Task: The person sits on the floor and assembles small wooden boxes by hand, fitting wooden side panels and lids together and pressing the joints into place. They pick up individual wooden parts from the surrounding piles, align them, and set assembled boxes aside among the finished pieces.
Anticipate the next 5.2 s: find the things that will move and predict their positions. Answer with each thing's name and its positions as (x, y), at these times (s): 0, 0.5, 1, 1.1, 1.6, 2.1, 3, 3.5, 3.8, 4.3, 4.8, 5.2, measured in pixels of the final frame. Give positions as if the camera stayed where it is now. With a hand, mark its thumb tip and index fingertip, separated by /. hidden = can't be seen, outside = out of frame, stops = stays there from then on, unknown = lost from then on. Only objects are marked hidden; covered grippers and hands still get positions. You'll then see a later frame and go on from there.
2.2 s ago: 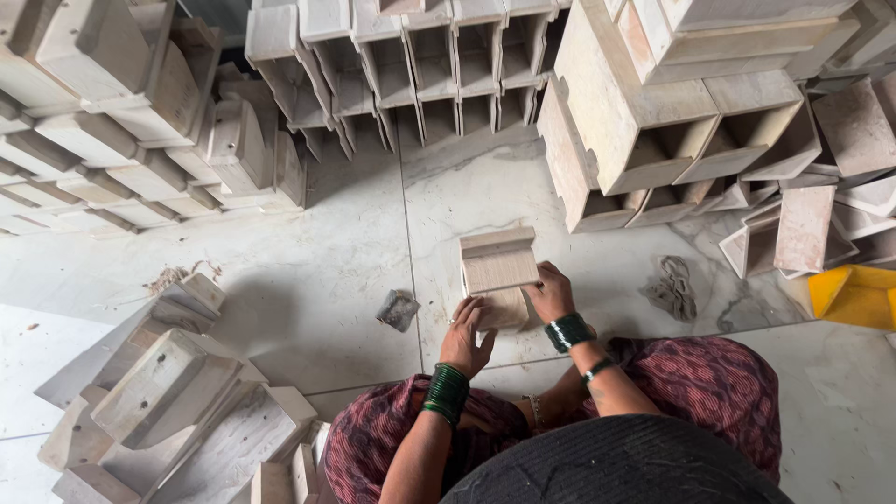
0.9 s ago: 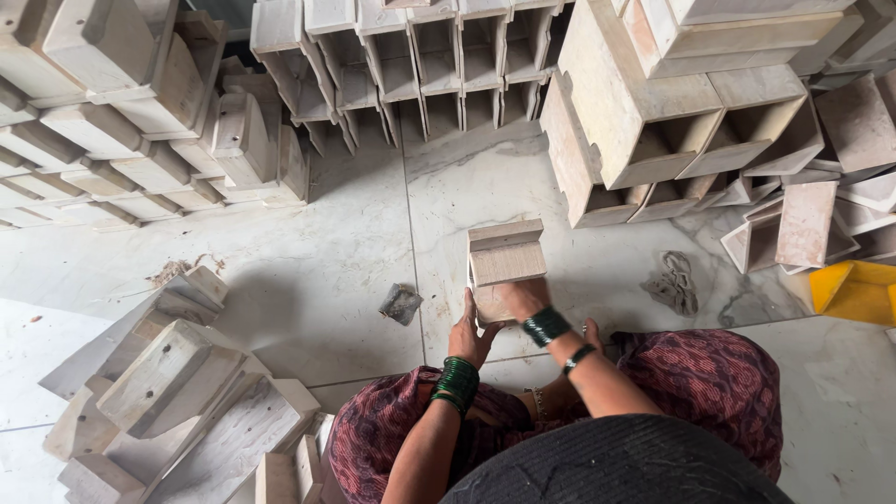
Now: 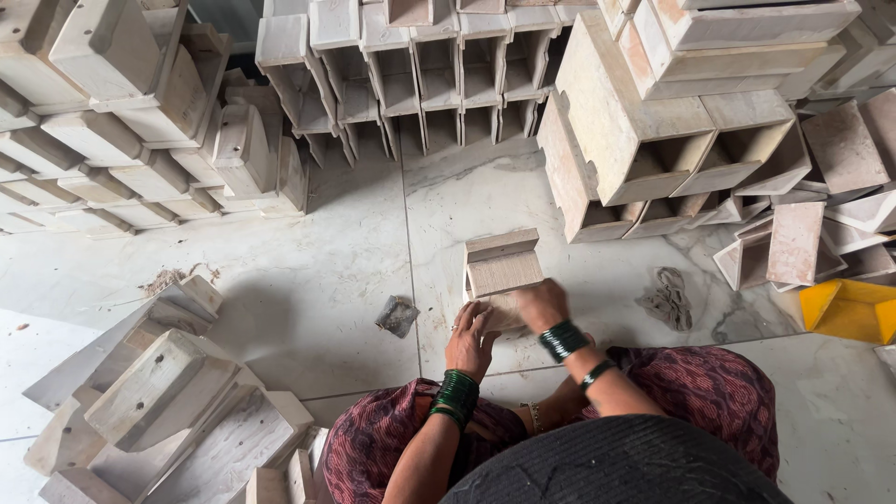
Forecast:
small folded sandpaper piece: hidden (492, 300) (484, 308) (474, 305) (485, 317) (516, 300) (522, 294) stops
left hand: (499, 334)/(492, 308) (498, 333)/(486, 310) (497, 334)/(468, 299) (495, 334)/(465, 300) (493, 335)/(454, 295) (491, 333)/(469, 300) (501, 341)/(479, 314) (502, 340)/(479, 317) stops
right hand: (516, 286)/(516, 289) (507, 293)/(497, 291) (499, 306)/(490, 303) (488, 299)/(480, 299) (504, 313)/(492, 312) (525, 307)/(526, 304) (524, 304)/(527, 305) (516, 308)/(518, 312) (529, 298)/(532, 303) (530, 295)/(532, 298) (534, 286)/(535, 284) (531, 297)/(533, 298)

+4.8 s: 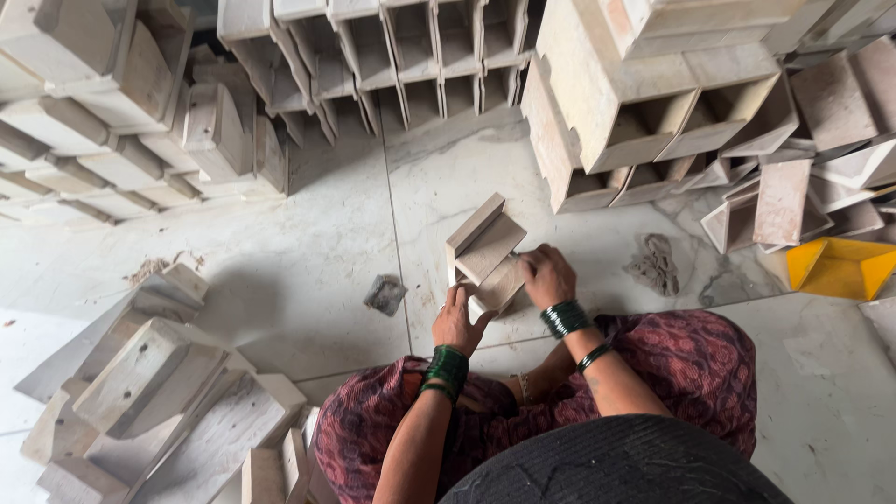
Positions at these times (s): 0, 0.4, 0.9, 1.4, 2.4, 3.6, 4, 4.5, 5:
small pale wooden box holder: (486, 252) (487, 255) (489, 254) (490, 254) (491, 255) (489, 250) (488, 252) (473, 275) (478, 277)
small folded sandpaper piece: (515, 263) (514, 263) hidden hidden (490, 302) hidden hidden (489, 294) (489, 303)
left hand: (495, 313)/(471, 292) (498, 316)/(473, 296) (499, 315)/(474, 294) (500, 315)/(475, 293) (501, 314)/(478, 292) (494, 311)/(473, 289) (496, 313)/(475, 286) (474, 294)/(436, 281) (494, 318)/(446, 286)
right hand: (523, 259)/(524, 257) (520, 270)/(522, 271) (519, 266)/(520, 269) (508, 275)/(509, 277) (505, 296)/(504, 295) (507, 272)/(502, 270) (510, 254)/(506, 247) (502, 297)/(498, 291) (516, 305)/(486, 293)

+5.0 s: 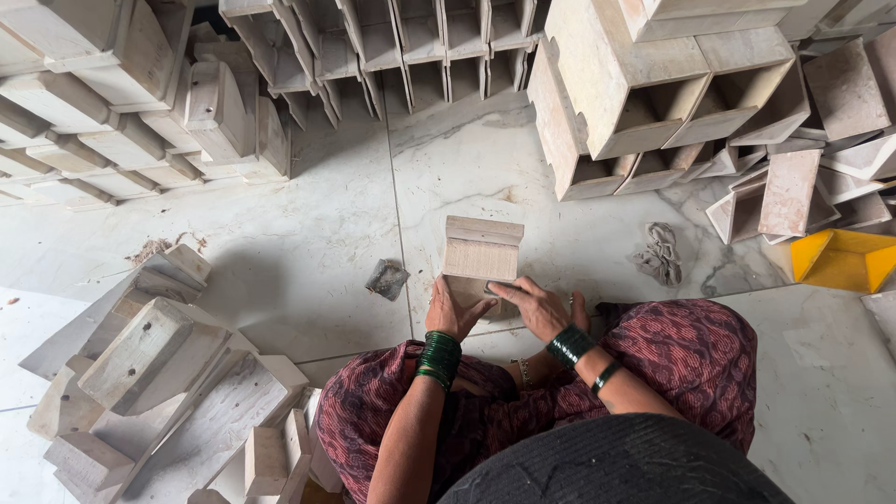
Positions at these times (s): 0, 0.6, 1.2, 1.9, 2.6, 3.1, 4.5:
right hand: (517, 292)/(488, 279) (517, 280)/(488, 272) (519, 289)/(485, 278) (513, 276)/(478, 265) (520, 287)/(482, 275) (517, 278)/(481, 264) (455, 273)/(442, 256)

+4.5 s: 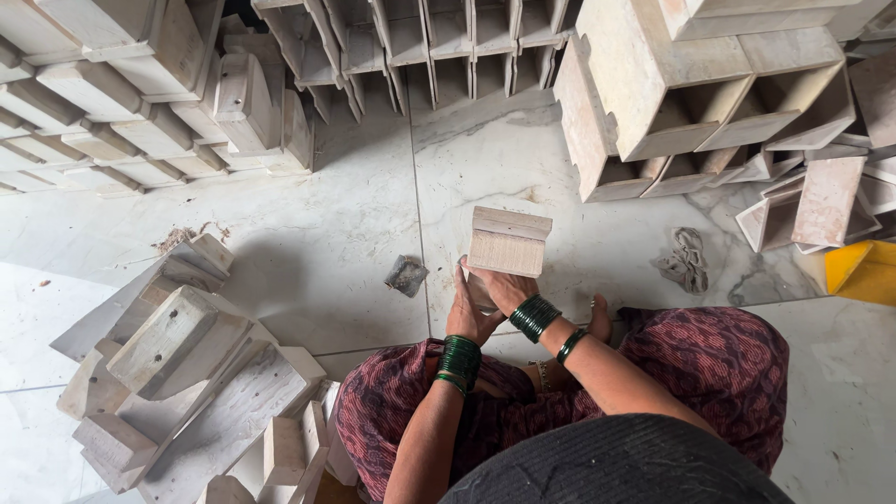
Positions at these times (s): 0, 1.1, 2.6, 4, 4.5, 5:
left hand: (512, 312)/(451, 266) (520, 307)/(463, 261) (519, 355)/(506, 309) (515, 356)/(503, 317) (518, 354)/(503, 301) (525, 359)/(504, 303)
right hand: (473, 271)/(460, 254) (497, 263)/(487, 243) (502, 291)/(487, 276) (496, 287)/(481, 275) (506, 282)/(483, 273) (513, 281)/(489, 269)

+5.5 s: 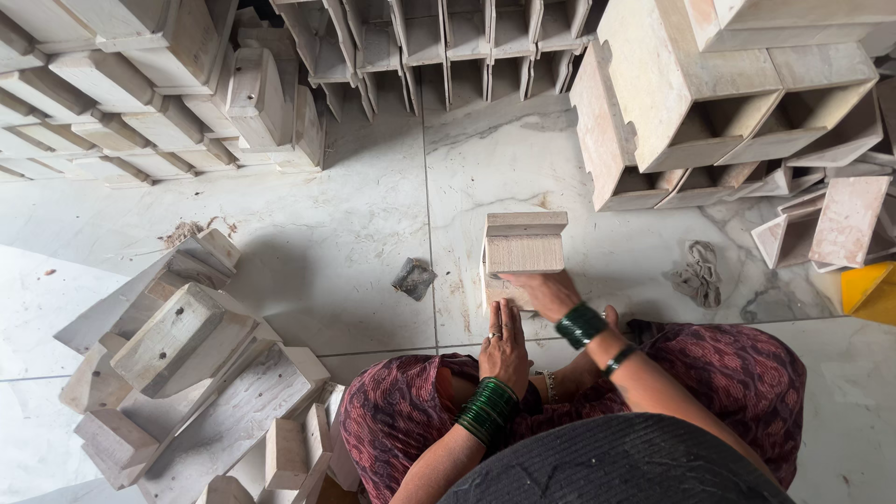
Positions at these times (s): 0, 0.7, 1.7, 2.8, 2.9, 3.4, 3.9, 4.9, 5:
small pale wooden box holder: (522, 256) (512, 257) (483, 272) (483, 276) (482, 276) (487, 276) stops
left hand: (528, 361)/(512, 309) (526, 308)/(476, 264) (479, 299)/(463, 238) (480, 294)/(480, 272) stops
right hand: (526, 278)/(499, 271) (515, 305)/(503, 293) (470, 284)/(469, 272) (504, 305)/(494, 282) (494, 296)/(487, 280) (465, 290)/(470, 268) (465, 295)/(469, 277) (491, 329)/(487, 320) (490, 315)/(488, 306)

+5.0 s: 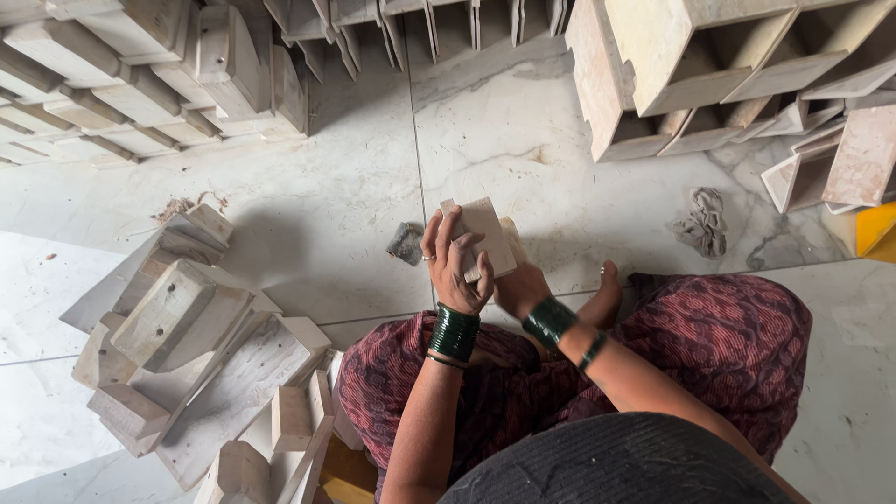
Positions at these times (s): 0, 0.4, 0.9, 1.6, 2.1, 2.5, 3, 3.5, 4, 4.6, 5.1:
small pale wooden box holder: (484, 241) (484, 240) (484, 240) (485, 241) (483, 241) (482, 241) (481, 241) (478, 243) (473, 243) (458, 192) (463, 183)
left hand: (482, 253)/(480, 237) (482, 253)/(477, 238) (482, 253)/(479, 237) (482, 253)/(480, 238) (480, 253)/(477, 237) (480, 255)/(477, 238) (481, 255)/(478, 238) (474, 257)/(470, 241) (472, 258)/(471, 241) (452, 189)/(446, 172) (460, 173)/(445, 140)
right hand: (491, 277)/(489, 268) (488, 283)/(483, 273) (479, 277)/(479, 267) (498, 307)/(502, 300) (507, 281)/(502, 281) (477, 268)/(475, 249) (493, 278)/(492, 275) (485, 290)/(482, 283) (478, 296)/(474, 265) (529, 243)/(517, 200) (765, 328)/(773, 315)

